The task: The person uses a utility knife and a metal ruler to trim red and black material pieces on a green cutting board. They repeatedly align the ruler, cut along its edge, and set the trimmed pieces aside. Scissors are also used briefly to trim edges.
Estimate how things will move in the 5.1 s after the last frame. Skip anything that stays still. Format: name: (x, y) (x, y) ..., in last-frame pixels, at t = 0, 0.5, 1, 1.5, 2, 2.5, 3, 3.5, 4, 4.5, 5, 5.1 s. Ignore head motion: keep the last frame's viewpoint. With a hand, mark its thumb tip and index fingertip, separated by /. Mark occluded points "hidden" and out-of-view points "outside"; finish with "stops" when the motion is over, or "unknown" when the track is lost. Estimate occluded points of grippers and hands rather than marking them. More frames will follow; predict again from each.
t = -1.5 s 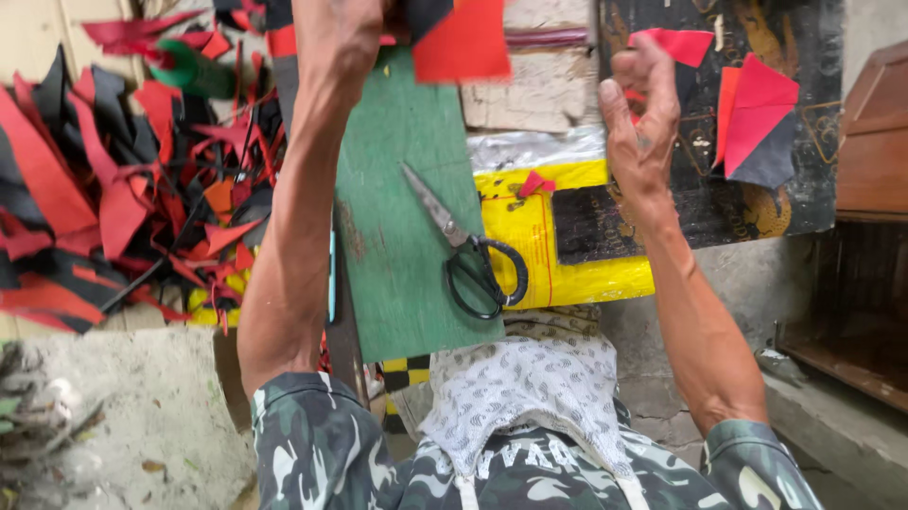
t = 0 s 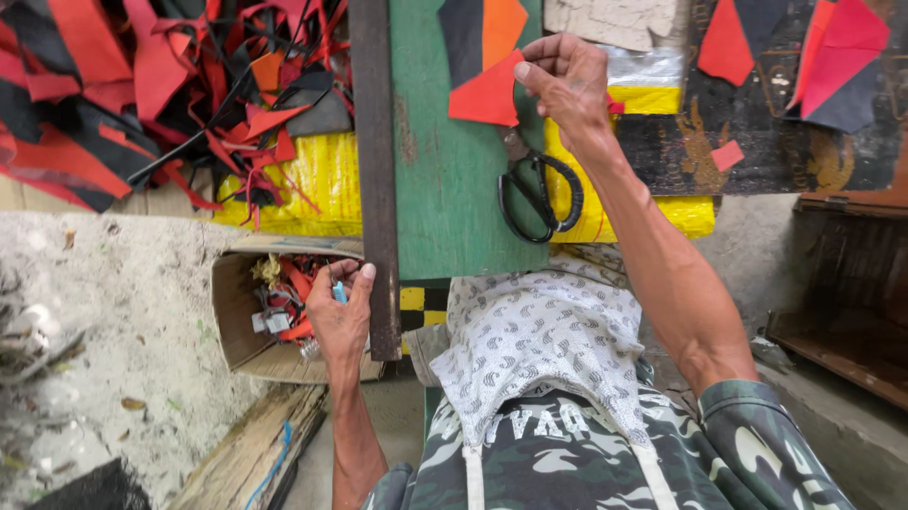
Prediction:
black, orange and red patchwork piece: (482, 54) (649, 20) outside outside outside (576, 33) outside outside outside outside (561, 8) (497, 50)
light blue utility knife: (339, 292) (332, 253) (333, 233) (513, 35) (509, 36) (490, 34) (470, 31) (449, 28) hidden hidden (353, 180) (338, 237)
long dark metal ruler: (375, 170) (364, 141) (365, 134) (373, 62) (373, 62) (373, 62) (373, 62) (373, 62) (373, 62) (373, 62) (377, 136) (379, 149)
worn pale board with maroon stripe: (610, 17) (610, 17) (610, 17) outside outside outside stops
left hand: (369, 265)/(354, 265) (364, 232)/(349, 229) (367, 209)/(338, 198) outside outside outside outside outside outside outside (388, 163)/(360, 143) (373, 212)/(348, 196)
right hand: (520, 64)/(527, 55) (666, 43)/(674, 23) (636, 25)/(653, 19) outside outside (578, 68)/(573, 54) (679, 19)/outside outside outside unknown

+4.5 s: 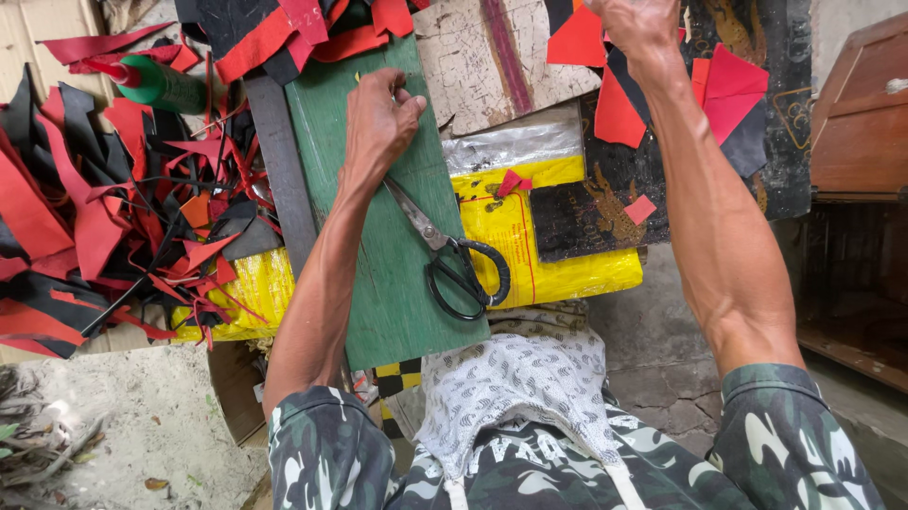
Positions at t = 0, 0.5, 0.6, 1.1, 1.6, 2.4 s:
black, orange and red patchwork piece: (495, 80) (446, 118) (396, 162) (355, 208) (352, 209) (357, 215)
light blue utility knife: hidden (287, 297) (284, 349) (284, 423) (329, 419) (357, 400)
long dark metal ruler: (291, 198) (305, 251) (311, 259) (307, 294) (339, 293) (358, 274)
left hand: (420, 102)/(402, 84) (316, 277)/(291, 259) (312, 321)/(289, 307) (318, 396)/(322, 390) (346, 390)/(361, 390) (367, 370)/(380, 376)

